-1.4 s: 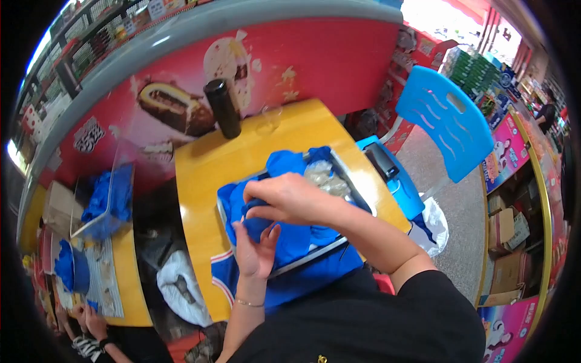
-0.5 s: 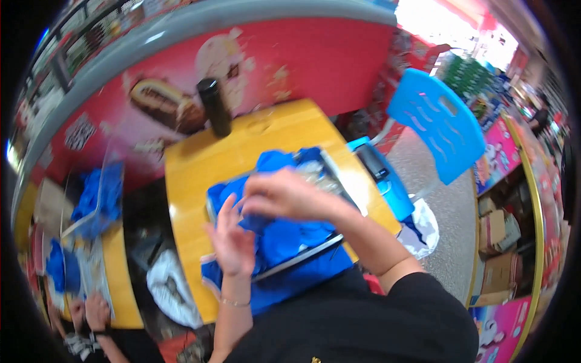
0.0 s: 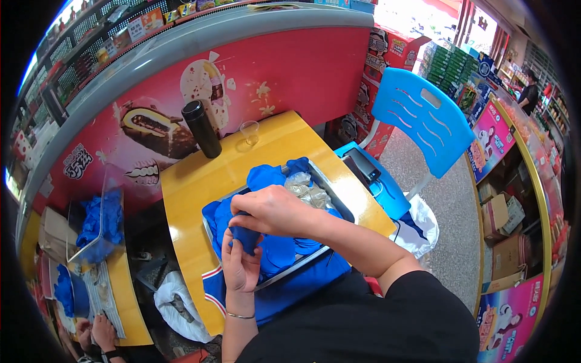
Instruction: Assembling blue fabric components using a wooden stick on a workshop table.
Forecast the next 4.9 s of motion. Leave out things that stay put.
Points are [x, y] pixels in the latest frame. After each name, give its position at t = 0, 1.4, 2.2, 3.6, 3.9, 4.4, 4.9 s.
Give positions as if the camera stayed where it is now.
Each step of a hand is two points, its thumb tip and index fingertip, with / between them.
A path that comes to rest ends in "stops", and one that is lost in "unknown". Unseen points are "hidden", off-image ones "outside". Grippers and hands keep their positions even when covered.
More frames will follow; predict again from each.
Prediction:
stuffed blue fabric piece: [245, 235] [254, 237] [264, 243] [283, 231] [356, 231] [403, 238] [394, 233]
left hand: [227, 235]/[239, 221] [256, 234]/[249, 222] [263, 245]/[258, 234] [267, 237]/[268, 233] [310, 239]/[311, 228] [272, 225]/[273, 221] [258, 222]/[259, 219]
right hand: [239, 221]/[245, 210] [266, 253]/[250, 221] [273, 256]/[265, 232] [287, 232]/[282, 221] [359, 236]/[348, 225] [408, 229]/[402, 233] [401, 226]/[396, 229]

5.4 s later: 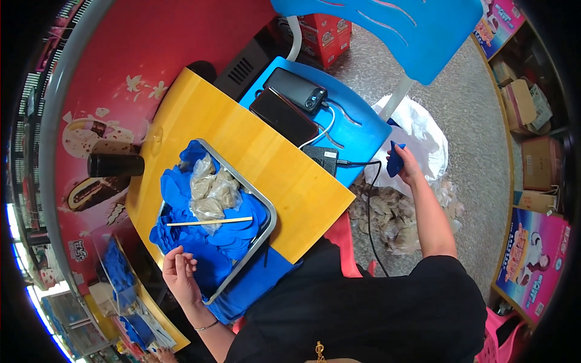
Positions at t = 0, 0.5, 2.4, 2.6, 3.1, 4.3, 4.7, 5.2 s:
stuffed blue fabric piece: [395, 160] [408, 195] [283, 227] [259, 239] [267, 352] [214, 252] [216, 257] [222, 256]
left hand: [181, 252]/[183, 244] [268, 257]/[271, 242] [263, 229]/[291, 211] [254, 242]/[256, 224] [192, 243]/[217, 214] [207, 259]/[207, 240] [213, 262]/[205, 250] [203, 252]/[212, 253]
right hand: [398, 144]/[395, 144] [403, 181]/[402, 180] [279, 239]/[258, 192] [263, 254]/[242, 220] [222, 273]/[216, 259] [205, 246]/[196, 223] [207, 243]/[212, 240] [222, 254]/[228, 247]

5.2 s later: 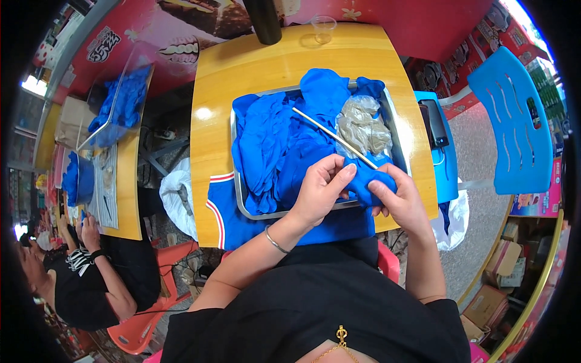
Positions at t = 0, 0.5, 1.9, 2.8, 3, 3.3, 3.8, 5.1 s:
stuffed blue fabric piece: [369, 183] [393, 192] hidden hidden hidden hidden hidden hidden
flat blue fabric piece: hidden hidden hidden [319, 85] [319, 85] [319, 85] [323, 80] [308, 167]
left hand: [355, 165]/[355, 172] [366, 176]/[367, 174] [321, 151]/[324, 151] [290, 169]/[283, 157] [298, 174]/[293, 162] [298, 178]/[292, 166] [295, 173]/[289, 160] [303, 158]/[307, 159]
right hand: [373, 182]/[374, 179] [409, 161]/[406, 157] [446, 211]/[443, 212] [367, 171]/[365, 158] [327, 165]/[327, 140] [329, 130]/[334, 109] [330, 92]/[341, 85] [316, 169]/[320, 155]

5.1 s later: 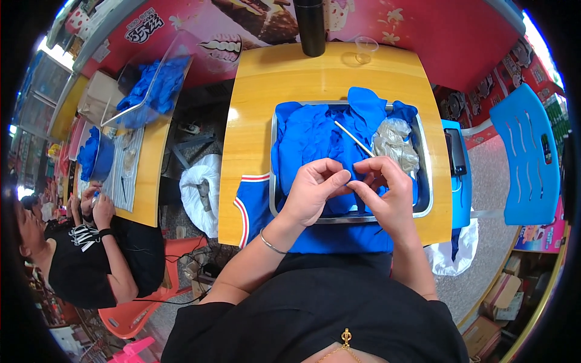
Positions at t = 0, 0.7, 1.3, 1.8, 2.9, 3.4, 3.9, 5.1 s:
right hand: [358, 180]/[364, 168] [359, 185]/[359, 170] [360, 183]/[360, 171] [364, 177]/[357, 170] [361, 178]/[358, 177] stops

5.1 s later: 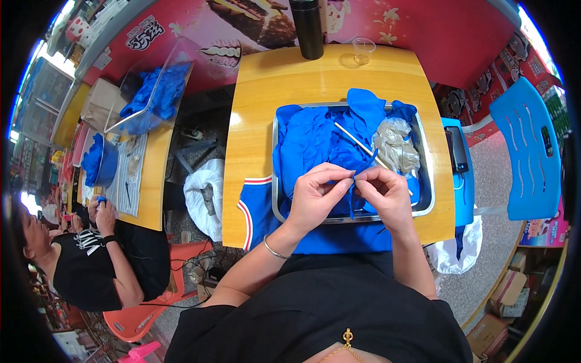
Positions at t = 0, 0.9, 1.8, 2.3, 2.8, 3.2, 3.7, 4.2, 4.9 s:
flat blue fabric piece: [356, 175] [339, 187] [330, 161] [321, 162] [341, 168] [351, 162] [354, 159] [351, 159] [344, 169]
left hand: [350, 180]/[356, 173] [344, 186]/[341, 179] [324, 162]/[323, 156] [329, 169]/[326, 151] [339, 168]/[341, 157] [346, 170]/[345, 162] [342, 163]/[343, 151] [347, 168]/[345, 162] [338, 165]/[341, 159]
right hand: [362, 180]/[359, 178] [356, 184]/[356, 179] [347, 171]/[351, 156] [344, 163]/[345, 159] [348, 178]/[357, 176] [359, 157]/[363, 149] [358, 164]/[365, 168] [365, 157]/[366, 146] [357, 171]/[358, 167]

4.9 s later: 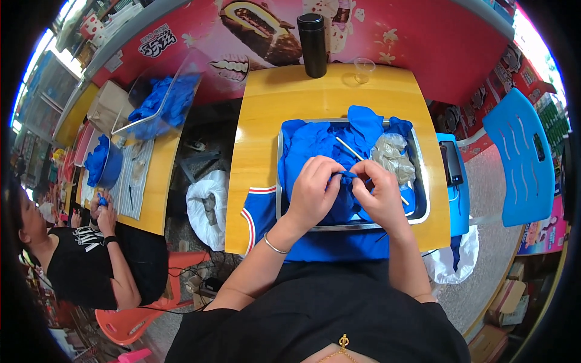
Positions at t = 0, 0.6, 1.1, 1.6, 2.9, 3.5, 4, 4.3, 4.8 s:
flat blue fabric piece: [346, 178] [348, 175] [343, 171] [348, 171] [347, 170] [345, 172] [346, 165] [341, 163] [340, 159]
left hand: [340, 175]/[343, 169] [347, 180]/[346, 174] [338, 165]/[340, 162] [345, 169]/[345, 165] [355, 173]/[350, 167] [352, 173]/[350, 163] [348, 161]/[344, 156] [343, 161]/[337, 148] [341, 162]/[339, 146]
right hand: [357, 180]/[358, 176] [360, 170]/[360, 166] [354, 176]/[356, 176] [357, 170]/[358, 164] [358, 174]/[360, 169] [353, 172]/[361, 170] [357, 158]/[365, 149] [353, 160]/[360, 151] [351, 165]/[353, 160]

